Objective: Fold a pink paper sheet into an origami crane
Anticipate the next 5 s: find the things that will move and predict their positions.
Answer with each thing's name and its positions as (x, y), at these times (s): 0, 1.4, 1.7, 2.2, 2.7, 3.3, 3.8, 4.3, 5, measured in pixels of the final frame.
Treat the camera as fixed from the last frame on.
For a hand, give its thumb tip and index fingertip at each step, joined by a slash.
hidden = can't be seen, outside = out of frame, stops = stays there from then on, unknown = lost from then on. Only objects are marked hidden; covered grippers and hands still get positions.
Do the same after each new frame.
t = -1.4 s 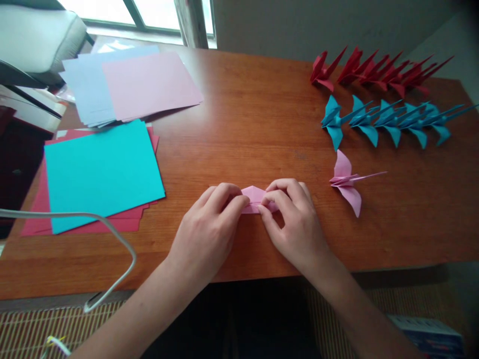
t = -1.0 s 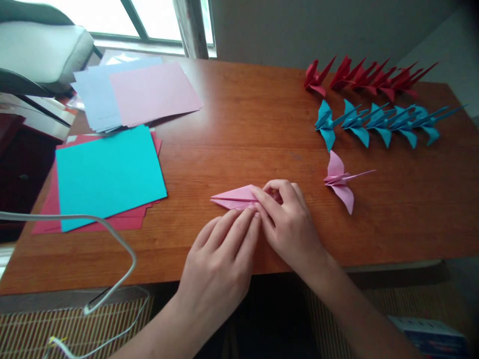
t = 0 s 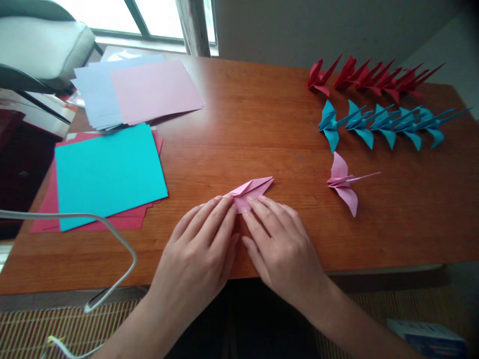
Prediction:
partly folded pink origami paper: (242, 196) (253, 201) (252, 201) stops
left hand: (231, 237)/(239, 207) (242, 219)/(249, 208) (247, 220)/(249, 208) (239, 214)/(247, 205) (244, 209)/(249, 204) (246, 208)/(246, 205) (242, 212)/(247, 208) (240, 214)/(245, 208) (243, 201)/(249, 202)
right hand: (247, 237)/(243, 209) (267, 212)/(257, 207) (268, 211)/(254, 208) (266, 212)/(255, 208) (264, 210)/(256, 208) (266, 208)/(261, 210) (264, 215)/(262, 213) (266, 210)/(252, 202) (263, 201)/(261, 206)

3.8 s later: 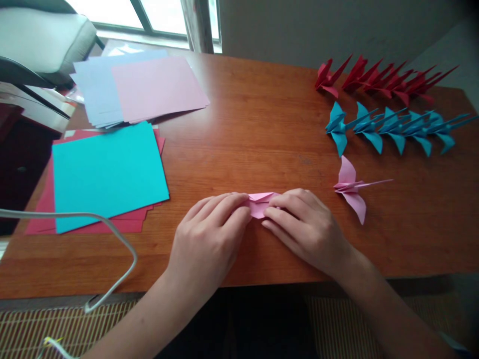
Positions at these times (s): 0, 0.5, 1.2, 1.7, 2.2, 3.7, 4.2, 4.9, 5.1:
left hand: (246, 217)/(252, 213) (244, 219)/(249, 212) (248, 206)/(253, 206) (249, 208)/(252, 209) (246, 212)/(252, 209) (247, 205)/(250, 207) stops
right hand: (269, 220)/(266, 218) (270, 215)/(257, 207) (267, 206)/(266, 211) (267, 202)/(267, 214) (268, 208)/(264, 213) (268, 202)/(269, 211) stops

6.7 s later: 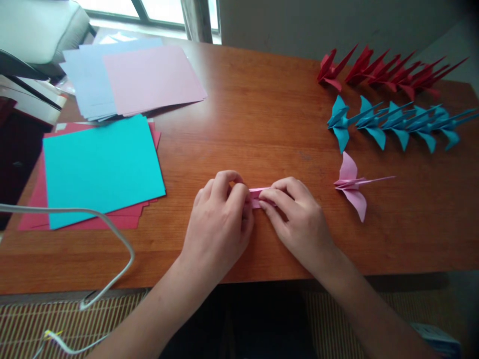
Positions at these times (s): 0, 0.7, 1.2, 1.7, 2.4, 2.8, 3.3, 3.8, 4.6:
partly folded pink origami paper: (256, 197) (254, 199) (246, 198) (247, 175) (265, 64) (270, 105) (281, 102) (286, 103) (289, 107)
left hand: (244, 202)/(247, 203) (234, 207)/(246, 201) (234, 213)/(236, 200) (223, 179)/(228, 157) (289, 87)/(286, 96) (285, 105)/(278, 117) (287, 108)/(288, 125) (289, 113)/(290, 131) (301, 136)/(296, 148)
right hand: (265, 201)/(260, 202) (266, 202)/(260, 188) (261, 205)/(256, 196) (256, 179)/(249, 175) (279, 109)/(264, 95) (278, 105)/(274, 104) (286, 102)/(284, 108) (289, 90)/(261, 105) (286, 95)/(270, 97)

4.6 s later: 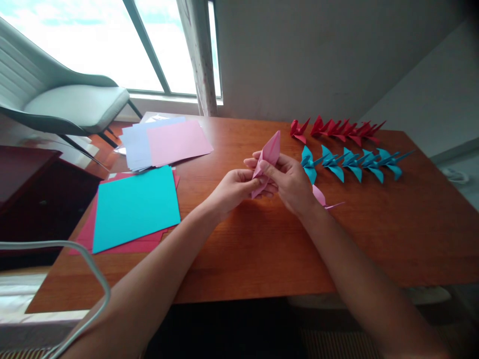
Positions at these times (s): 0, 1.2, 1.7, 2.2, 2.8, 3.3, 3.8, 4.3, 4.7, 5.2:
partly folded pink origami paper: (266, 164) (255, 159) (256, 157) (257, 156) (257, 161) (255, 161) (254, 160) (251, 157) (253, 162) (258, 158)
left hand: (274, 180)/(275, 186) (261, 161)/(269, 172) (267, 165)/(271, 178) (268, 167)/(270, 181) (260, 161)/(257, 166) (260, 171)/(260, 174) (255, 169)/(258, 169) (257, 163)/(259, 167) (255, 171)/(255, 175) (262, 165)/(258, 165)
right hand: (261, 161)/(255, 157) (262, 159)/(265, 160) (261, 161)/(266, 159) (259, 163)/(261, 164) (262, 162)/(261, 163) (261, 170)/(259, 173) (255, 170)/(254, 167) (257, 168)/(254, 166) (260, 170)/(257, 171) (260, 164)/(259, 162)

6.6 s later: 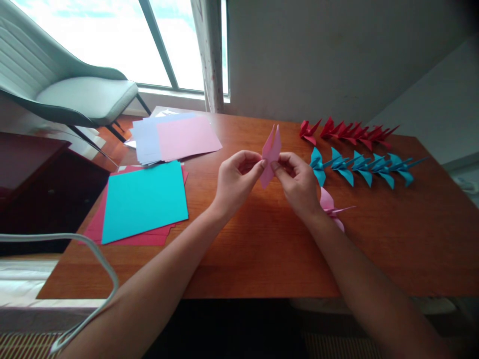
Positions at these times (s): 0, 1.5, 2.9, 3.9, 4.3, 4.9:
partly folded pink origami paper: (270, 158) (277, 168) (281, 165) (278, 173) (283, 179) (282, 178)
left hand: (275, 162)/(266, 164) (285, 171)/(275, 180) (293, 179)/(285, 187) (294, 182)/(287, 187) (294, 186)/(291, 194) (290, 182)/(289, 192)
right hand: (271, 162)/(269, 164) (275, 159)/(278, 176) (282, 153)/(284, 173) (278, 155)/(280, 172) (288, 149)/(284, 159) (296, 145)/(289, 151)

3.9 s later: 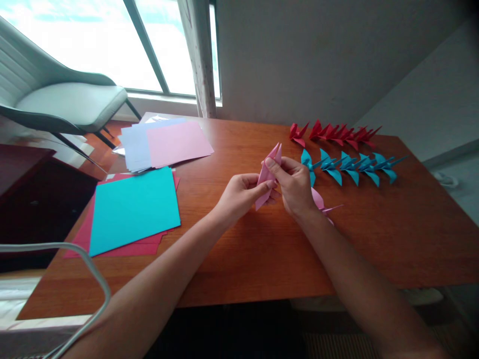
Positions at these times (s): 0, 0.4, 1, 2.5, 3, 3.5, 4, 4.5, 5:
partly folded pink origami paper: (268, 177) (273, 182) (272, 181) (272, 181) (277, 168) (280, 165) (258, 174) (253, 173) (250, 177)
left hand: (283, 184)/(277, 190) (283, 189)/(282, 196) (280, 185)/(280, 195) (282, 186)/(280, 195) (282, 184)/(278, 193) (285, 184)/(278, 197) (265, 168)/(266, 179) (260, 164)/(259, 174) (256, 168)/(252, 176)
right hand: (267, 159)/(270, 175) (276, 153)/(274, 162) (284, 149)/(278, 155) (286, 151)/(284, 159) (283, 149)/(283, 165) (288, 146)/(287, 162) (266, 161)/(263, 169) (262, 171)/(257, 158) (249, 184)/(248, 181)

